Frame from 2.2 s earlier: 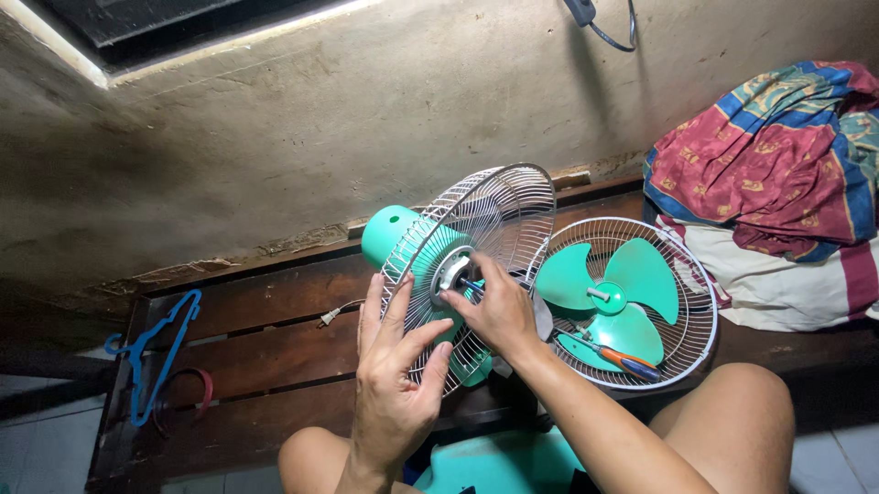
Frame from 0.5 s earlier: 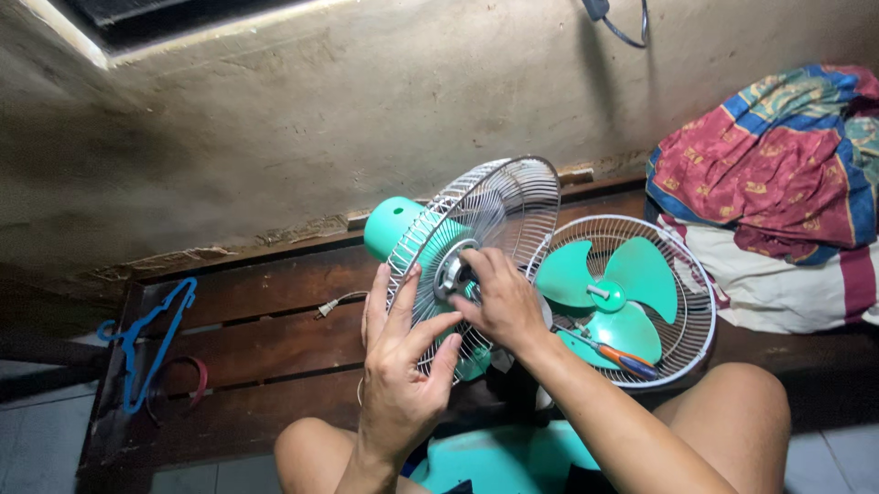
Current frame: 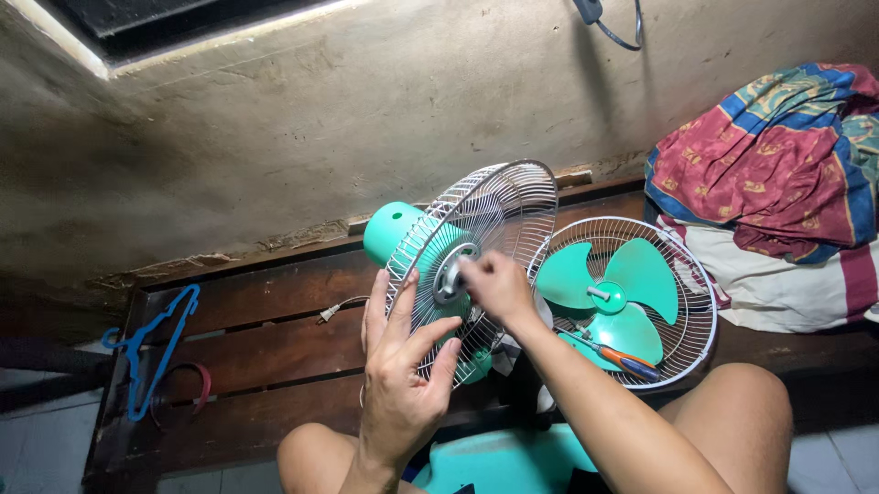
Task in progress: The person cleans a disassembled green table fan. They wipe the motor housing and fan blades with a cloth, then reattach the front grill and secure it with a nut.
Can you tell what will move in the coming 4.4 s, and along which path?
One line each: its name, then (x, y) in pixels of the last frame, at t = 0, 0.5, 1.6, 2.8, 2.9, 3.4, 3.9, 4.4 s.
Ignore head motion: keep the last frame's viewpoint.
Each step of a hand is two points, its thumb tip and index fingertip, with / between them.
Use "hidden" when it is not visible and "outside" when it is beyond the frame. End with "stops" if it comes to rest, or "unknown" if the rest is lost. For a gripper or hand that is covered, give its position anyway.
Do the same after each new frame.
left hand: (455, 344)/(457, 324) (458, 343)/(458, 323) (453, 345)/(455, 325) (455, 354)/(458, 339) (456, 355)/(459, 339) (454, 353)/(457, 338) (384, 332)/(385, 295) (410, 245)/(390, 209)
right hand: (463, 260)/(466, 270) (451, 298)/(467, 256) (456, 270)/(473, 283) (457, 273)/(471, 287) (452, 287)/(476, 265) (453, 278)/(471, 275) (456, 293)/(470, 257) (457, 298)/(469, 261)

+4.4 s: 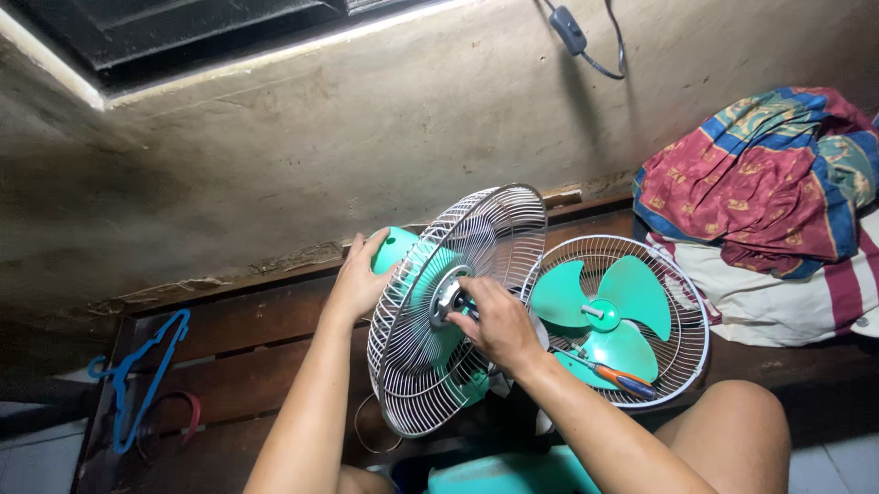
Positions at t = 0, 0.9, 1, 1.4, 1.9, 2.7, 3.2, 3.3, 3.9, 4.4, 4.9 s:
left hand: (404, 265)/(384, 230) (410, 270)/(385, 234) (410, 269)/(385, 231) (413, 273)/(387, 235) (416, 273)/(387, 233) (418, 274)/(388, 233) (412, 272)/(382, 235) (410, 272)/(383, 236) (430, 281)/(407, 243) (433, 293)/(412, 247) (440, 284)/(413, 244)
right hand: (452, 317)/(462, 280) (451, 306)/(474, 276) (450, 317)/(467, 266) (454, 315)/(463, 282) (460, 295)/(467, 293) (456, 304)/(476, 291) (454, 305)/(472, 269) (451, 314)/(467, 278) (454, 302)/(470, 286) (458, 304)/(476, 288) (451, 314)/(465, 286)

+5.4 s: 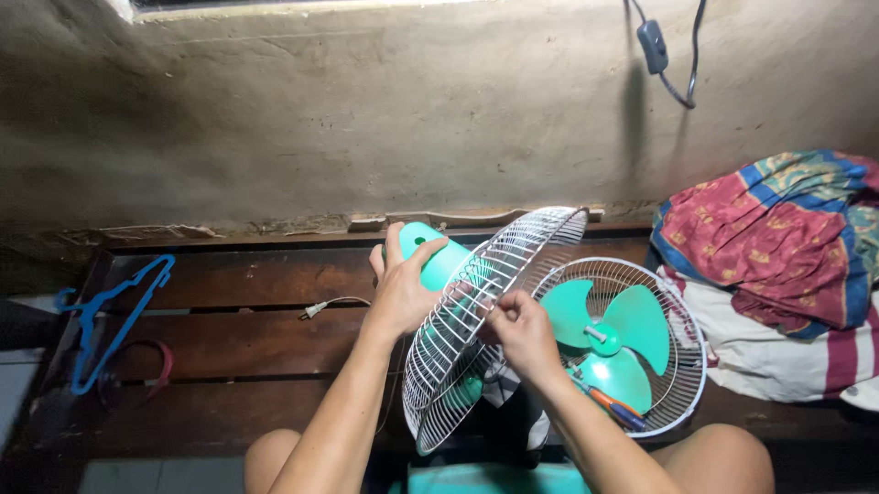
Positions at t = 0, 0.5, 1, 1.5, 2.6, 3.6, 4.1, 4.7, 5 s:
left hand: (464, 292)/(443, 243) (458, 288)/(439, 240) (458, 288)/(440, 234) (460, 293)/(439, 237) (455, 290)/(432, 236) (450, 285)/(430, 233) (441, 277)/(403, 224) (440, 279)/(406, 225) (440, 286)/(410, 226)
right hand: (484, 306)/(489, 310) (473, 331)/(497, 294) (481, 326)/(497, 292) (481, 319)/(496, 300) (480, 304)/(481, 308) (471, 320)/(492, 295) stops

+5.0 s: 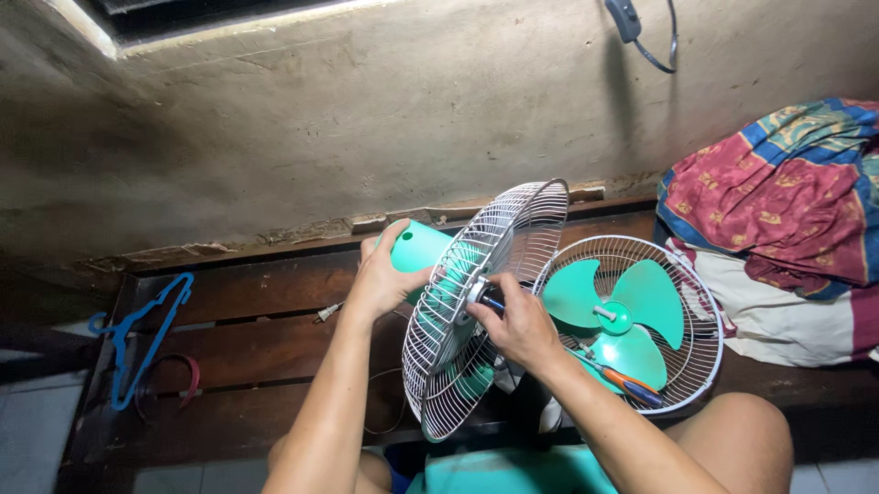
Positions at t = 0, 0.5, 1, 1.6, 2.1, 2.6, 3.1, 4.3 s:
right hand: (470, 306)/(485, 283) (474, 298)/(485, 282) (483, 276)/(475, 304) (475, 313)/(487, 273) (479, 303)/(487, 284) (479, 296)/(486, 292) (479, 293)/(485, 296) (481, 303)/(489, 274)

